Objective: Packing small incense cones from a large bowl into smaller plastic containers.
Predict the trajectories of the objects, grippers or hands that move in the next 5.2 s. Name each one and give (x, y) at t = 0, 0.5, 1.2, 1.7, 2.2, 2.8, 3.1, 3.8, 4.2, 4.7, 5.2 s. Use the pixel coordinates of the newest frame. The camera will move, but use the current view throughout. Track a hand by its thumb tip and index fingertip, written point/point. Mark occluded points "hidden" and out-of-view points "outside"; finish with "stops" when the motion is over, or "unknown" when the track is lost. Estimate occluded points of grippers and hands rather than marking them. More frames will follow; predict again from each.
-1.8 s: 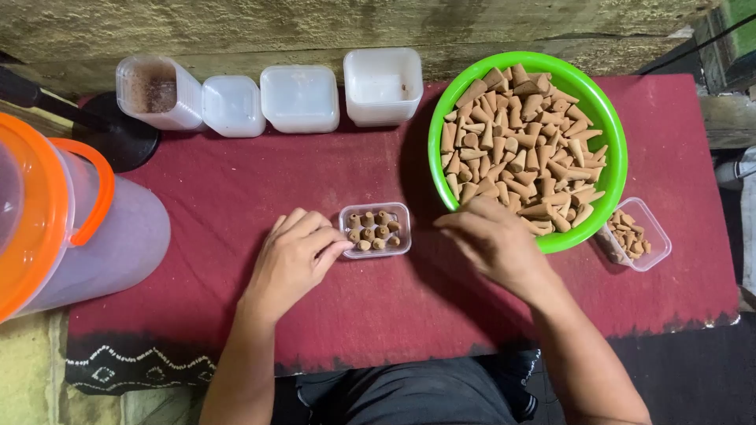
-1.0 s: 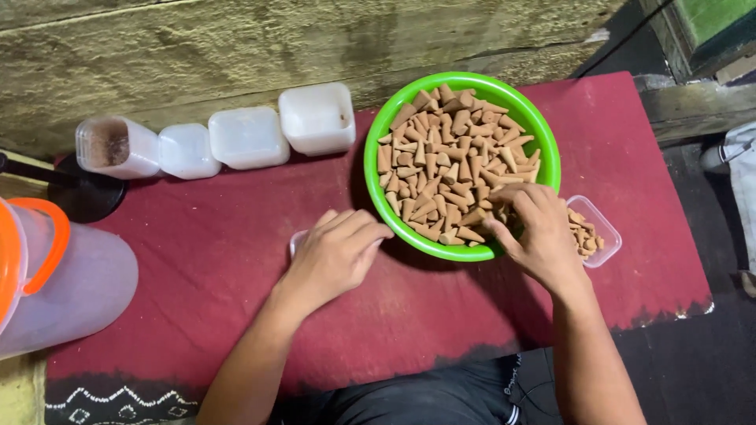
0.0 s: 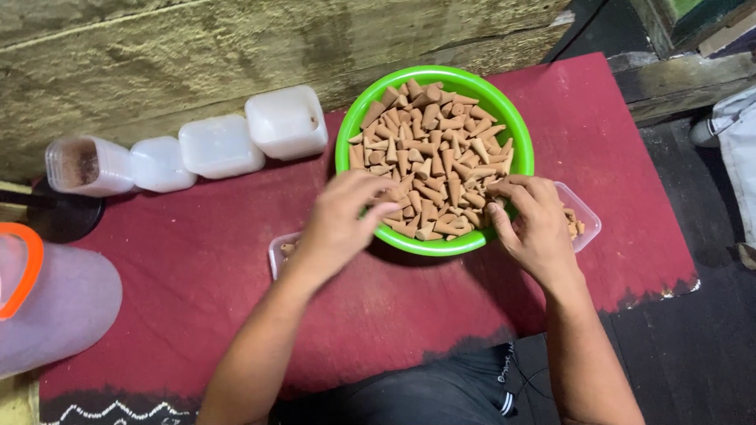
tan incense cone: hidden (283, 232) (275, 246) (282, 246) hidden hidden hidden hidden hidden hidden hidden
tan incense cone: hidden hidden hidden hidden hidden hidden (355, 188) (313, 243) (314, 241) (310, 241) hidden
left hand: (398, 209)/(401, 188) (287, 244)/(290, 225) (276, 259)/(278, 243) (285, 250)/(281, 247) (376, 177)/(382, 163) (374, 178)/(371, 169) (332, 198)/(340, 187) (254, 231)/(262, 230) (255, 232)/(262, 229) (257, 231)/(265, 230) (251, 223)/(256, 253)
right hand: (491, 205)/(490, 187) (420, 219)/(416, 207) (435, 211)/(431, 201) (448, 199)/(441, 190) (443, 158)/(437, 149) (392, 172)/(395, 165) (367, 187)/(362, 176) (314, 239)/(324, 238) (317, 234)/(326, 237) (319, 233)/(327, 233) (444, 196)/(457, 209)

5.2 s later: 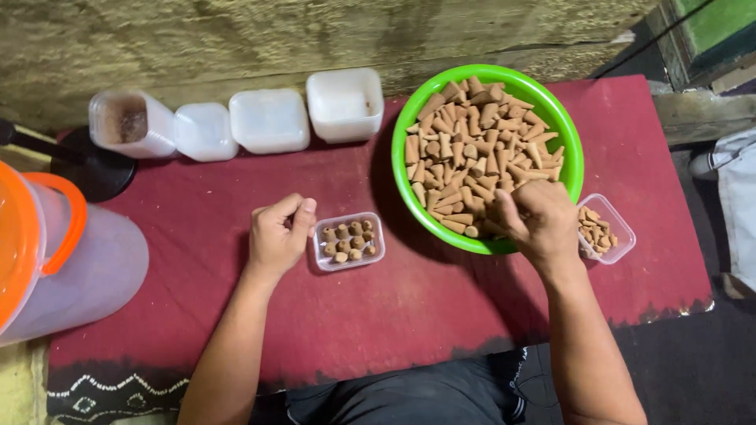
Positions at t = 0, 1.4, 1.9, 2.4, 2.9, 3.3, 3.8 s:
tan incense cone: hidden (337, 223) (306, 227) (311, 234) (324, 238) (331, 237) hidden
left hand: (312, 199)/(312, 231) (335, 227)/(341, 218) (305, 236)/(300, 218) (315, 244)/(313, 232) (326, 247)/(323, 241) (324, 243)/(325, 237) (311, 250)/(321, 250)
right hand: (500, 194)/(510, 209) (458, 192)/(443, 181) (354, 238)/(345, 231) (344, 241)/(350, 238) (356, 238)/(359, 233) (359, 240)/(362, 235) (403, 232)/(404, 226)

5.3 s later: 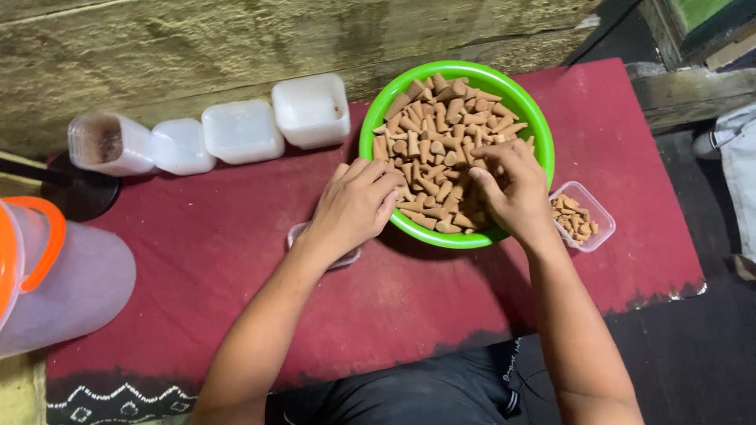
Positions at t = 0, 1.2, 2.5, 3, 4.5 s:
tan incense cone: hidden (433, 165) (310, 211) (279, 234) hidden
tan incense cone: hidden (507, 166) (428, 195) (331, 234) hidden
left hand: (396, 191)/(396, 191) (427, 147)/(434, 142) (319, 222)/(315, 202) (285, 239)/(279, 227) (330, 258)/(332, 253)
right hand: (474, 169)/(474, 151) (523, 158)/(514, 144) (420, 198)/(422, 186) (337, 247)/(336, 243) (357, 251)/(342, 243)

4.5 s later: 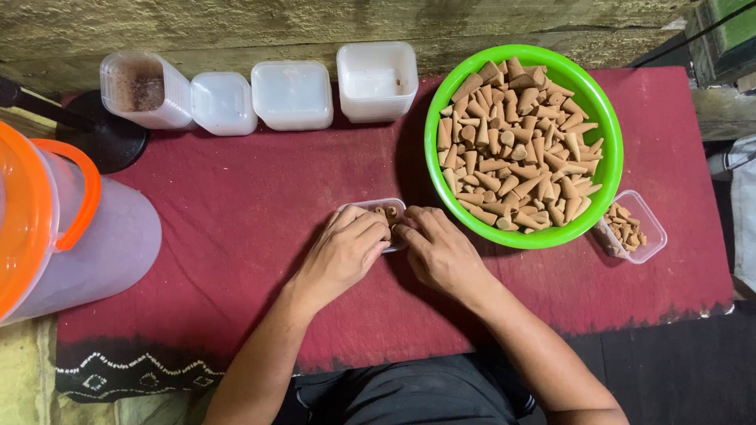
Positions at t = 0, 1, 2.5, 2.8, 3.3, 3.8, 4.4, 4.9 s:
left hand: (384, 244)/(388, 239) (376, 236)/(381, 234) (407, 222)/(413, 223) (476, 195)/(479, 183) (478, 182)/(490, 166) (514, 196)/(514, 179) (481, 167)/(518, 164) (494, 189)/(519, 175)
right hand: (412, 240)/(399, 229) (420, 243)/(404, 233) (529, 213)/(526, 196) (510, 218)/(520, 207) (563, 200)/(569, 182) (572, 183)/(567, 176) (581, 179)/(573, 165) (559, 193)/(549, 187)

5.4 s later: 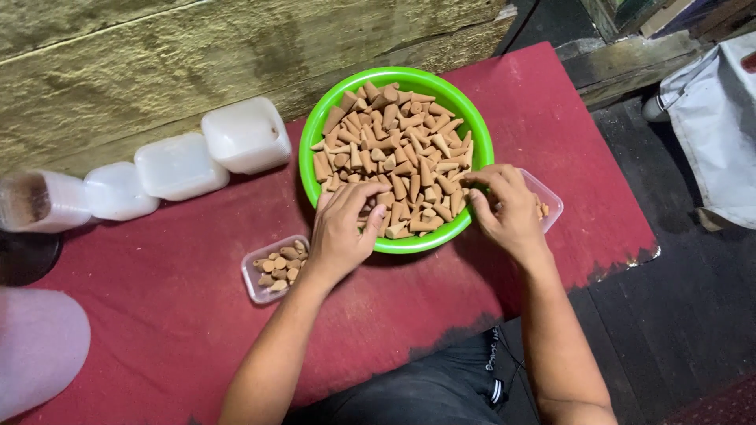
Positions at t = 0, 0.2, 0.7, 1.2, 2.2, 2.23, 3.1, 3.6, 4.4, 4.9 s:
tan incense cone: (384, 199) (377, 196) (282, 225) (206, 263) (230, 272) (231, 272) hidden hidden hidden hidden
tan incense cone: hidden hidden (427, 186) (309, 251) hidden hidden hidden hidden hidden hidden
left hand: (386, 207)/(391, 188) (380, 204)/(379, 187) (286, 236)/(278, 215) (209, 268)/(210, 247) (222, 279)/(224, 272) (223, 279)/(225, 272) (211, 277)/(217, 275) (213, 275)/(215, 281) (235, 261)/(245, 255) (234, 266)/(245, 258)
right hand: (471, 189)/(463, 175) (448, 193)/(451, 176) (432, 188)/(421, 170) (318, 257)/(307, 236) (284, 263)/(282, 259) (283, 264)/(281, 260) (239, 299)/(234, 296) (269, 292)/(265, 288) (374, 199)/(370, 188) (283, 264)/(277, 261)

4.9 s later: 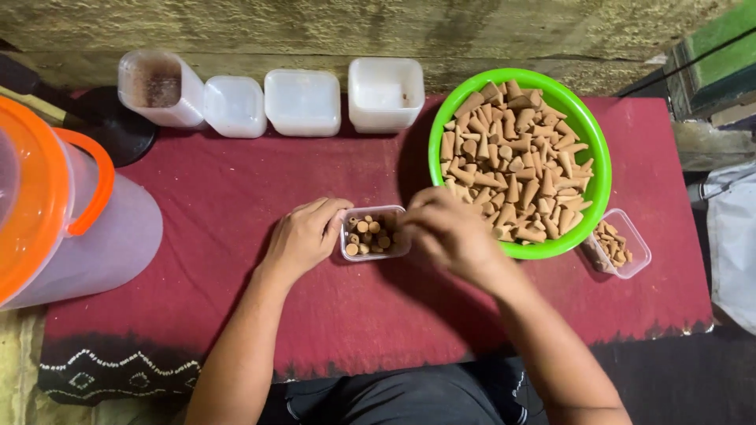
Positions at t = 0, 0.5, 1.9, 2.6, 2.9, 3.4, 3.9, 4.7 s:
right hand: (409, 228)/(404, 223) (349, 230)/(348, 226) (497, 213)/(479, 203) (516, 186)/(517, 182) (496, 187)/(497, 174) (503, 189)/(487, 175) (400, 257)/(375, 246) (374, 257)/(373, 249)

